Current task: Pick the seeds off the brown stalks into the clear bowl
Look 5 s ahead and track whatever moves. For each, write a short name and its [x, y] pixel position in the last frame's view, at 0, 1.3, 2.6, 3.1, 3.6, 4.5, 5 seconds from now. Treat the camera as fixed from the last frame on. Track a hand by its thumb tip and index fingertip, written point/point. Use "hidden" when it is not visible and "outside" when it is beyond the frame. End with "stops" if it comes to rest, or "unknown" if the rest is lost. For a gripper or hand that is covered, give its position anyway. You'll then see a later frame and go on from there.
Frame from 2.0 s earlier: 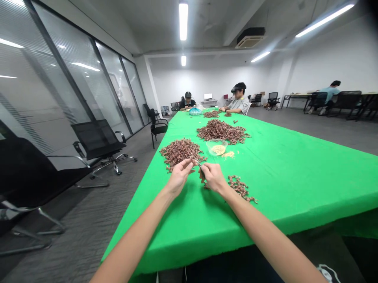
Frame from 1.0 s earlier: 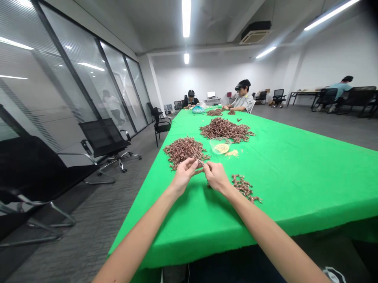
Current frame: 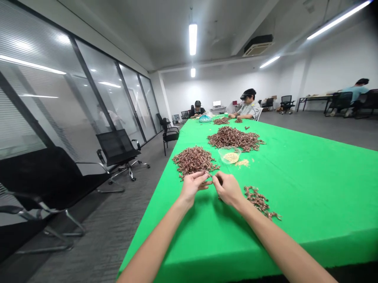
metal tweezers: [213, 176] [216, 176] [215, 175] [217, 176] [219, 171] stops
brown stalk: [209, 176] [211, 174] [211, 173] [211, 174] [206, 174] [206, 190] [193, 173]
left hand: [209, 175]/[208, 174] [213, 177]/[209, 170] [213, 178]/[209, 171] [212, 176]/[209, 171] [207, 172]/[208, 168] [212, 183]/[212, 185] [202, 175]/[199, 172]
right hand: [213, 177]/[215, 184] [215, 174]/[217, 184] [216, 173]/[218, 186] [217, 174]/[221, 180] [220, 170]/[221, 180] stops

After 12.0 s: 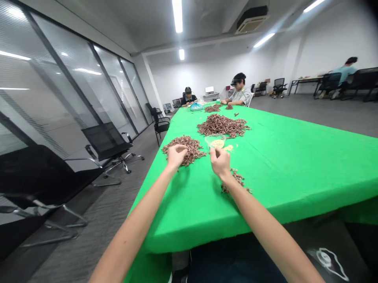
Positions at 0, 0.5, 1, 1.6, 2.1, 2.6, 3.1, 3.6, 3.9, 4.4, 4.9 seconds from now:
metal tweezers: [210, 147] [225, 139] [222, 150] [214, 160] [214, 163] [214, 161] [214, 163] [214, 163] [215, 163] [214, 158] [215, 155]
brown stalk: hidden [227, 171] [204, 165] [207, 165] [207, 166] [207, 168] [208, 169] [209, 168] [209, 167] [203, 162] [206, 162]
left hand: [191, 151]/[189, 150] [231, 174]/[229, 168] [210, 168]/[207, 167] [210, 169]/[209, 167] [209, 170]/[207, 169] [209, 170]/[207, 168] [209, 172]/[208, 170] [210, 170]/[209, 168] [213, 172]/[211, 166] [212, 166]/[206, 160] [209, 161]/[204, 156]
right hand: [212, 148]/[211, 157] [229, 138]/[226, 149] [224, 147]/[223, 157] [215, 159]/[220, 166] [214, 161]/[220, 168] [215, 160]/[217, 163] [215, 161]/[217, 163] [215, 161]/[217, 163] [215, 161]/[218, 165] [215, 158]/[219, 164] [215, 154]/[218, 163]

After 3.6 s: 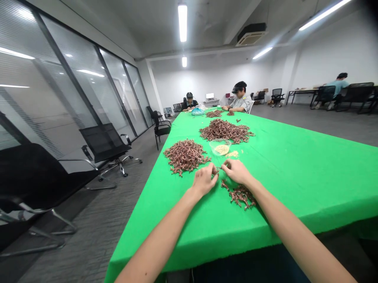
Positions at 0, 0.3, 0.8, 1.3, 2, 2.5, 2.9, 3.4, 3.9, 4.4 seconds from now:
metal tweezers: [221, 168] [221, 168] [221, 163] [223, 160] [221, 163] stops
brown stalk: [216, 173] [216, 172] [209, 167] [214, 167] [215, 163] [216, 163] [215, 163] stops
left hand: [217, 176]/[216, 173] [220, 177]/[218, 171] [220, 171]/[213, 165] [217, 166]/[211, 161] [217, 164]/[211, 158] [217, 166]/[212, 159] [218, 165]/[212, 158] [217, 165]/[211, 155] stops
right hand: [222, 166]/[224, 169] [222, 166]/[224, 170] [222, 162]/[226, 170] [223, 158]/[226, 168] [221, 163]/[222, 169] [220, 163]/[221, 169] [221, 162]/[224, 170] [221, 161]/[223, 172] stops

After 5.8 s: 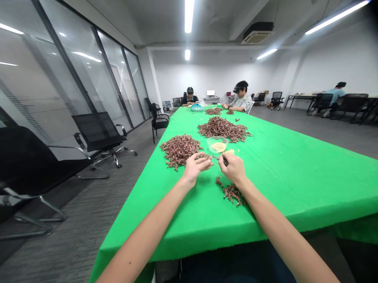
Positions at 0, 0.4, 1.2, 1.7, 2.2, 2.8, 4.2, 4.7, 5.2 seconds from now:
left hand: [212, 161]/[206, 155] [215, 163]/[208, 155] [215, 162]/[211, 157] [213, 161]/[210, 158] [210, 157]/[214, 162] [211, 159]/[214, 160] [209, 159]/[212, 160] stops

